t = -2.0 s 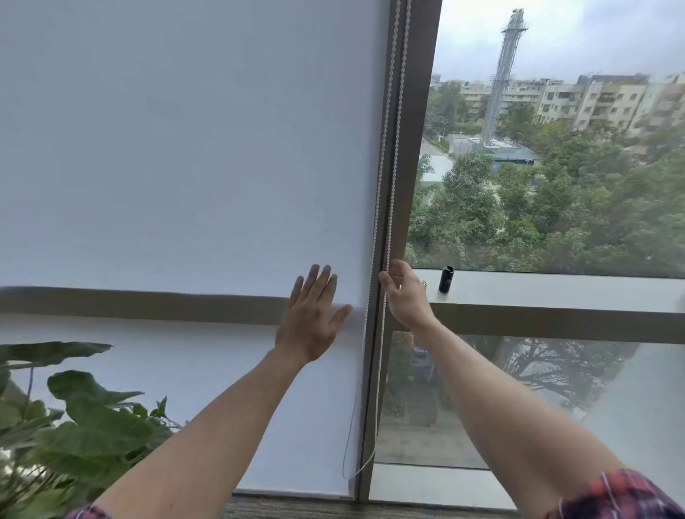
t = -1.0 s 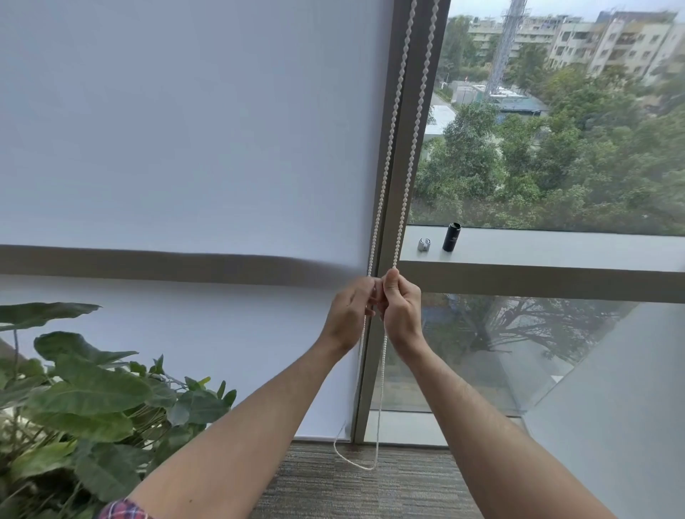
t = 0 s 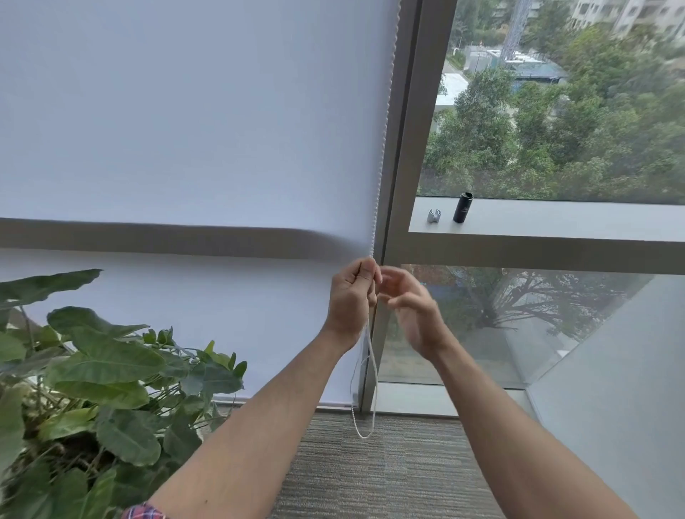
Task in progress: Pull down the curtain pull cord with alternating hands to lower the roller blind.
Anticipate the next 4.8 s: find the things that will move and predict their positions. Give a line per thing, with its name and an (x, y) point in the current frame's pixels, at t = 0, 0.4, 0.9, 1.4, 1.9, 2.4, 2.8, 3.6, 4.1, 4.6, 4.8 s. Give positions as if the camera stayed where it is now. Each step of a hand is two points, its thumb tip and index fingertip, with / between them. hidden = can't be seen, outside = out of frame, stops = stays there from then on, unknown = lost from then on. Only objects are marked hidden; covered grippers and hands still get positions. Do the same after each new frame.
white beaded pull cord: (372, 251) (383, 230) (383, 244) (380, 231) (387, 253) (395, 224) (394, 227) (383, 239) (392, 220) (394, 245) (391, 259)
white roller blind: (190, 201) (202, 197) (214, 179) (210, 180) (230, 175) (239, 172) (238, 155) (225, 170) (215, 166) (205, 163) (200, 167)
left hand: (369, 262)/(377, 283) (371, 322)/(378, 340) (365, 323)/(375, 309) (373, 231)/(396, 240) (383, 279)/(394, 291) (383, 299)/(390, 315) (367, 275)/(388, 280) (381, 250)/(390, 268) (378, 309)/(387, 322) (370, 337)/(387, 331) (364, 304)/(381, 296)
right hand: (387, 302)/(375, 278) (385, 220)/(367, 248) (381, 256)/(380, 284) (371, 291)/(365, 314) (392, 267)/(374, 277) (394, 224)/(379, 248) (390, 235)/(380, 260) (383, 287)/(366, 290) (395, 198)/(367, 205) (389, 258)/(378, 281) (382, 285)/(374, 305)

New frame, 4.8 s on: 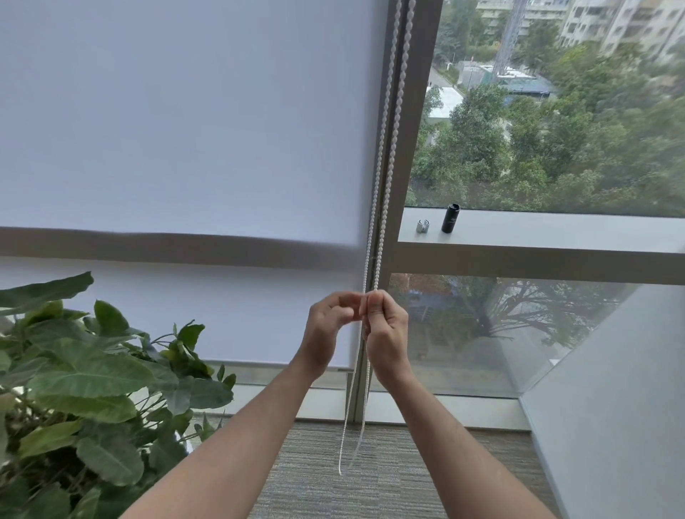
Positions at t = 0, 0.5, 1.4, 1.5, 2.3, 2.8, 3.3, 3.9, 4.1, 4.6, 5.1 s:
white beaded pull cord: (378, 268) (374, 249) (389, 232) (386, 237) (374, 253) (385, 253) (385, 229) (380, 248) (377, 248) (382, 241) (385, 229)
white roller blind: (185, 182) (187, 177) (183, 167) (185, 166) (190, 158) (180, 157) (187, 158) (195, 142) (199, 141) (193, 133) (192, 116)
left hand: (352, 312)/(369, 304) (371, 259)/(383, 283) (375, 318)/(378, 340) (375, 323)/(377, 345) (375, 266)/(385, 289) (379, 286)/(391, 310) (380, 322)/(386, 345) (379, 260)/(399, 266) (375, 256)/(389, 280) (377, 298)/(387, 315) (363, 319)/(381, 323)
right hand: (369, 293)/(360, 313) (361, 328)/(353, 349) (389, 232)/(376, 265) (385, 240)/(375, 273) (365, 313)/(357, 340) (403, 223)/(370, 231) (387, 219)/(378, 259) (371, 308)/(364, 335) (365, 310)/(363, 336) (399, 216)/(364, 224) (382, 234)/(367, 270)

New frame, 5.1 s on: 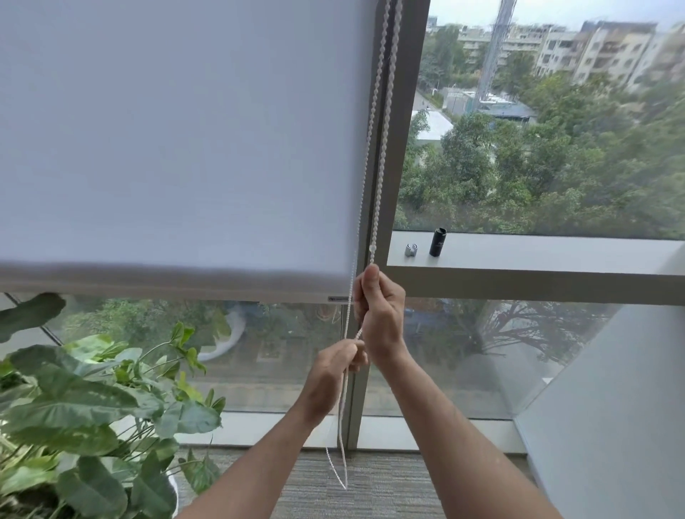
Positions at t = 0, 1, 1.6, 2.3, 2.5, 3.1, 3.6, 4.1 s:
white beaded pull cord: (372, 257) (369, 220) (383, 190) (370, 159) (373, 160) (381, 161) (388, 132) (391, 117)
white roller blind: (182, 150) (156, 95) (129, 54) (127, 6) outside outside outside outside
left hand: (353, 346)/(371, 350) (367, 247)/(380, 265) (364, 289)/(379, 305) (370, 143)/(396, 157) (378, 173)/(402, 187) (368, 205)/(397, 242) (367, 64)/(407, 80) (384, 145)/(397, 174)
right hand: (369, 263)/(355, 299) (402, 146)/(356, 162) (391, 160)/(377, 206) (380, 211)/(352, 244) (418, 109)/(375, 126) (416, 13)/(391, 72) (383, 160)/(372, 202) (432, 55)/(384, 74)

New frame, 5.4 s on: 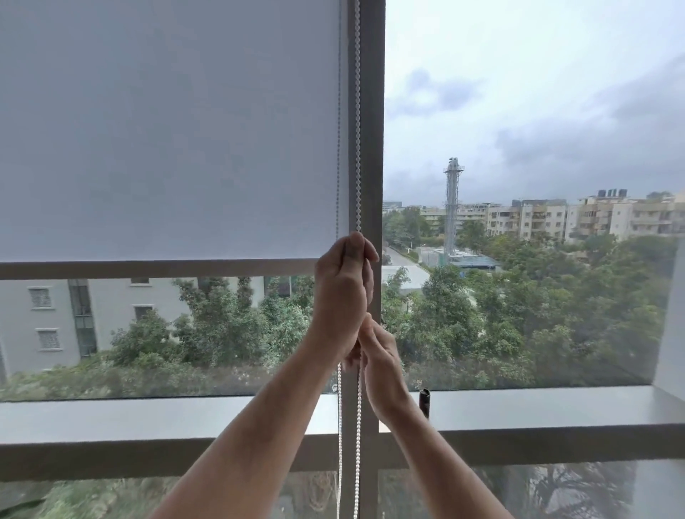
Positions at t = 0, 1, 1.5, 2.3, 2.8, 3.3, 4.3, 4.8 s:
white beaded pull cord: (358, 251) (358, 241) (364, 162) (355, 199) (374, 138) (353, 114) (356, 108) (357, 57)
white roller blind: (174, 138) (131, 45) outside outside outside outside outside outside
left hand: (357, 235)/(379, 262) (333, 270)/(377, 293) (364, 165)/(388, 181) (355, 245)/(375, 264) (322, 197)/(357, 210) (352, 123)/(374, 142) (302, 138)/(348, 163) outside
right hand: (357, 314)/(339, 341) (380, 133)/(366, 172) (361, 254)/(356, 294) (361, 84)/(348, 111) (373, 149)/(353, 190) (357, 228)/(347, 267) (364, 11)/(344, 21) (354, 80)/(338, 103)

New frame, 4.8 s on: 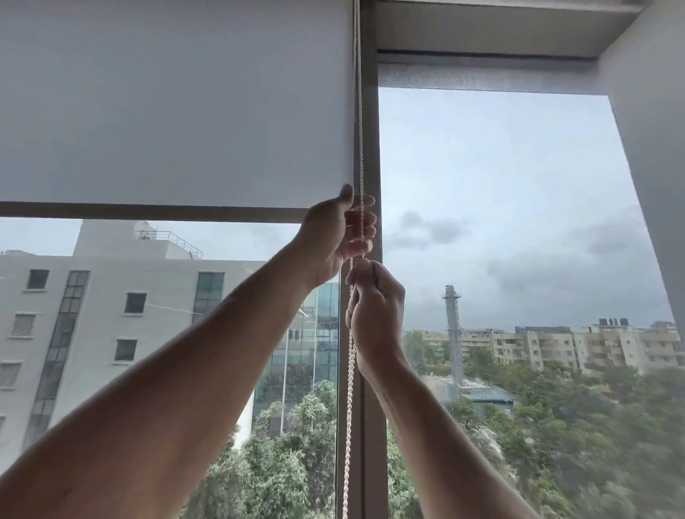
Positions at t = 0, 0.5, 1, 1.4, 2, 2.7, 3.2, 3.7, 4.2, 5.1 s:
white beaded pull cord: (361, 257) (358, 243) (362, 270) (364, 234) (369, 240) (355, 231) (357, 252) (360, 235) (366, 221) (359, 237)
white roller blind: (177, 110) (171, 92) (163, 77) (168, 56) (177, 39) (195, 46) (182, 43) (191, 45) (198, 31) (175, 11)
left hand: (347, 191)/(374, 210) (359, 244)/(380, 270) (359, 298)/(377, 328) (338, 321)/(370, 352) (362, 175)/(377, 188) (350, 248)/(376, 261) (354, 279)/(375, 294) (321, 252)/(347, 269) (367, 196)/(383, 217) (352, 256)/(368, 278)
right hand: (358, 271)/(345, 289) (381, 235)/(354, 249) (354, 190)/(340, 202) (367, 210)/(350, 229) (361, 280)/(349, 296) (389, 210)/(357, 241) (366, 184)/(351, 182) (363, 206)/(345, 222) (368, 242)/(355, 274) (366, 184)/(346, 186)

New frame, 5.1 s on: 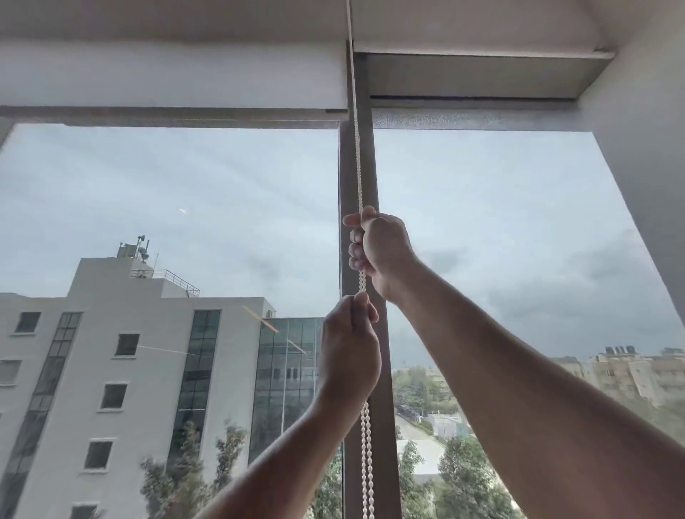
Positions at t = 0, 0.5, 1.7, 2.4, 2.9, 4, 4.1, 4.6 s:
white beaded pull cord: (363, 278) (368, 245) (355, 231) (365, 223) (363, 210) (361, 203) (360, 201) (377, 214)
white roller blind: (173, 60) (160, 31) (139, 4) (154, 5) (161, 3) outside outside outside
left hand: (356, 299)/(375, 323) (335, 296)/(361, 314) (354, 262)/(382, 274) (323, 275)/(349, 301) (360, 196)/(373, 219) (350, 274)/(369, 303) (350, 286)/(365, 314) (371, 315)/(388, 339)
right hand: (367, 223)/(347, 225) (375, 262)/(350, 254) (369, 187)/(350, 209) (367, 209)/(340, 223) (371, 263)/(352, 291) (358, 208)/(350, 217) (358, 213)/(345, 227) (373, 233)/(360, 251)

